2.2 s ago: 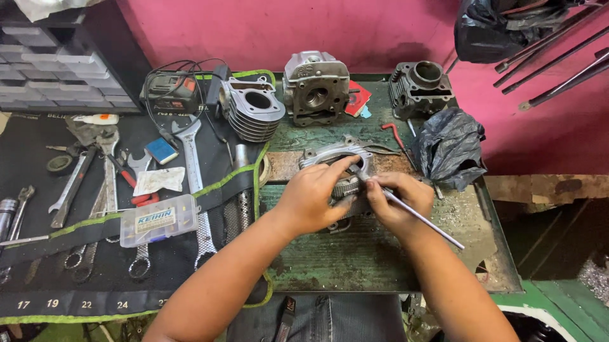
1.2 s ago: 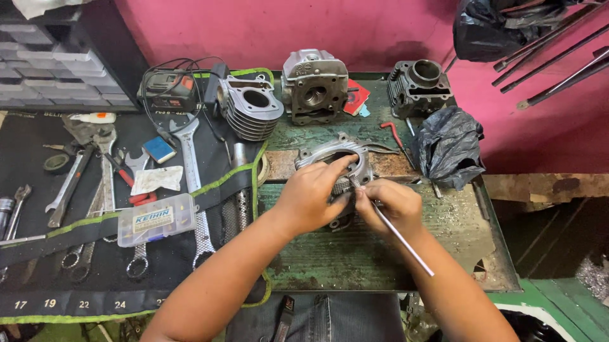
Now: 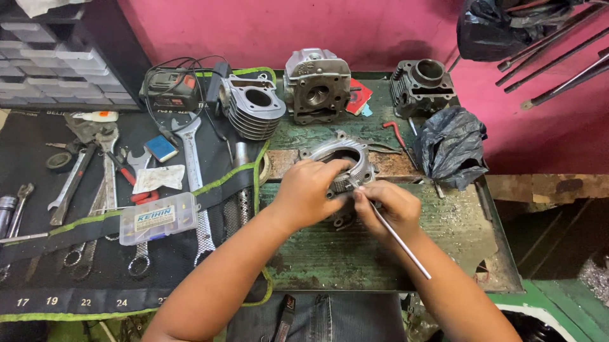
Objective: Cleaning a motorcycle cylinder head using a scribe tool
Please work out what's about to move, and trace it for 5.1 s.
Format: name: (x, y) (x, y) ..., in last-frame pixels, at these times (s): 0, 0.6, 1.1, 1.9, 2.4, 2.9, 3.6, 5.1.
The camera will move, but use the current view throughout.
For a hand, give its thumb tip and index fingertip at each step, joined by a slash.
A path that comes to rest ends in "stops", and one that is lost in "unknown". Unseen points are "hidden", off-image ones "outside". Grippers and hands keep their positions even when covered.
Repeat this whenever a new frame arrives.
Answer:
silver finned cylinder head: (337, 178) (331, 171) (330, 171) (334, 172) (335, 173) (342, 172) (348, 175) (368, 180)
long thin metal scribe tool: (393, 233) (403, 218) (396, 217) (400, 213) (404, 207) (402, 190) (408, 195) (435, 181)
left hand: (345, 200)/(350, 165) (335, 170)/(323, 149) (327, 157)/(319, 143) (323, 152)/(311, 157) (310, 144)/(305, 151) (311, 139)/(308, 149) (320, 149)/(322, 154) (332, 172)/(322, 192)
right hand: (356, 193)/(360, 196) (378, 183)/(386, 179) (368, 184)/(370, 172) (378, 180)/(381, 168) (390, 174)/(393, 159) (395, 155)/(390, 146) (405, 163)/(398, 160) (437, 151)/(425, 143)

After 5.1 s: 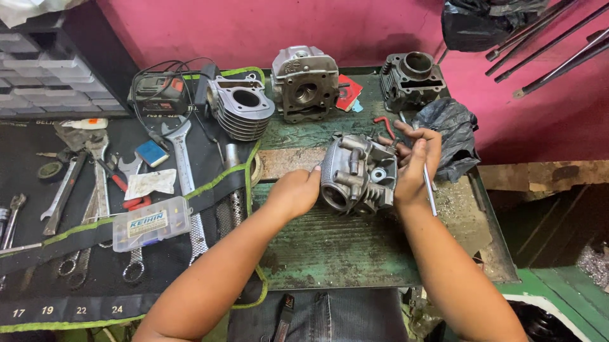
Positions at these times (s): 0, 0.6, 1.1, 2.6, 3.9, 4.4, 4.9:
silver finned cylinder head: (358, 175) (356, 175) (343, 176) (335, 176) (340, 174) stops
long thin metal scribe tool: (424, 173) (416, 160) (400, 161) (398, 176) (395, 195) stops
left hand: (321, 168)/(313, 189) (319, 172)/(314, 193) (307, 171)/(294, 187) (336, 220)/(337, 155) (340, 214)/(340, 156) stops
right hand: (425, 143)/(413, 135) (397, 132)/(392, 130) (372, 143)/(376, 134) (353, 174)/(350, 173) (353, 189)/(353, 192) (354, 185)/(353, 187) (358, 182)/(354, 184)

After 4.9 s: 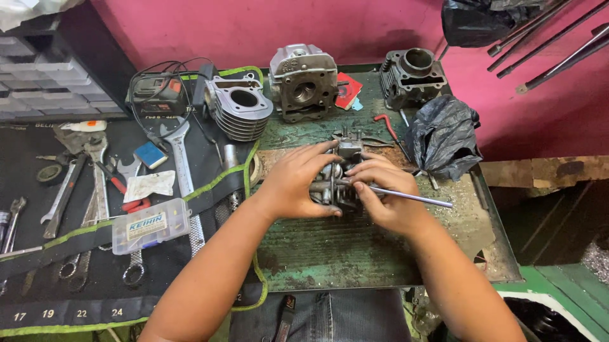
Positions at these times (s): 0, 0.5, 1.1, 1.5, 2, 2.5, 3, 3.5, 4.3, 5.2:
long thin metal scribe tool: (398, 194) (391, 204) (384, 205) (384, 206) (388, 204) (387, 209) (384, 214) (382, 213) (381, 210) (382, 209)
right hand: (356, 183)/(352, 185) (346, 200)/(345, 200) (344, 194)/(339, 193) (344, 193)/(339, 194) (346, 192)/(341, 191) (342, 200)/(339, 199) (341, 206)/(338, 205) stops

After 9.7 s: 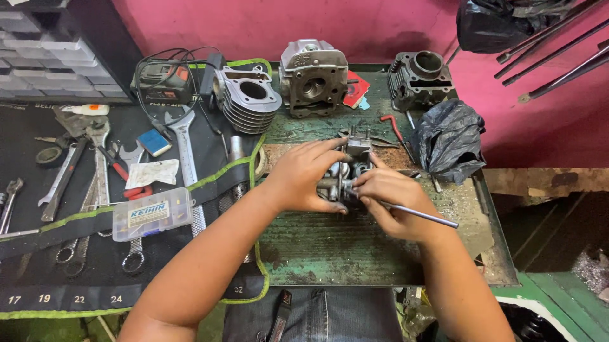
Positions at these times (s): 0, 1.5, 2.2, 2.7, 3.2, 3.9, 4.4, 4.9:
long thin metal scribe tool: (402, 209) (393, 209) (391, 206) (392, 207) (410, 200) (388, 207) (412, 204) (427, 194)
left hand: (345, 214)/(346, 156) (344, 213)/(345, 156) (346, 214)/(345, 156) (347, 215)/(345, 157) (345, 214)/(344, 157) (347, 215)/(345, 157) (345, 215)/(344, 159) (347, 212)/(325, 172)
right hand: (361, 198)/(357, 200) (355, 198)/(357, 202) (353, 193)/(355, 197) (352, 193)/(354, 196) (366, 192)/(363, 200) (357, 199)/(359, 203) (373, 191)/(368, 187) (384, 177)/(381, 169)

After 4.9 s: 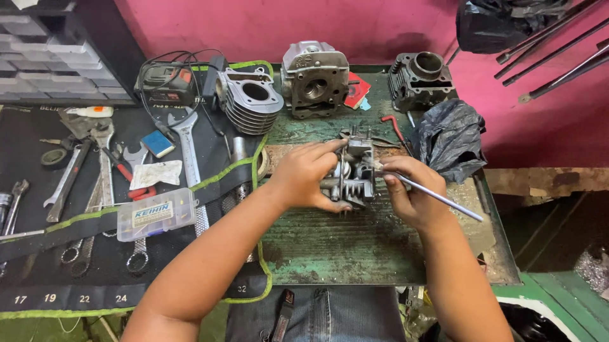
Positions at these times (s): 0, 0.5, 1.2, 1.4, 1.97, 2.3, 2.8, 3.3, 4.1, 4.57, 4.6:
silver finned cylinder head: (346, 172) (339, 163) (339, 167) (337, 168) (344, 173) (334, 176) stops
long thin metal scribe tool: (428, 192) (423, 187) (409, 182) (411, 184) (411, 194) (425, 205) (407, 206) (401, 201) stops
left hand: (350, 210)/(328, 171) (346, 180)/(313, 169) (324, 147)/(297, 158) (322, 146)/(297, 159) (332, 152)/(308, 153) (334, 158)/(317, 139) (331, 153)/(325, 141) stops
right hand: (386, 176)/(382, 167) (396, 169)/(389, 159) (388, 162)/(385, 153) (387, 164)/(385, 154) (386, 173)/(383, 163) (392, 184)/(386, 180) (366, 194)/(365, 192) (369, 187)/(366, 186) stops

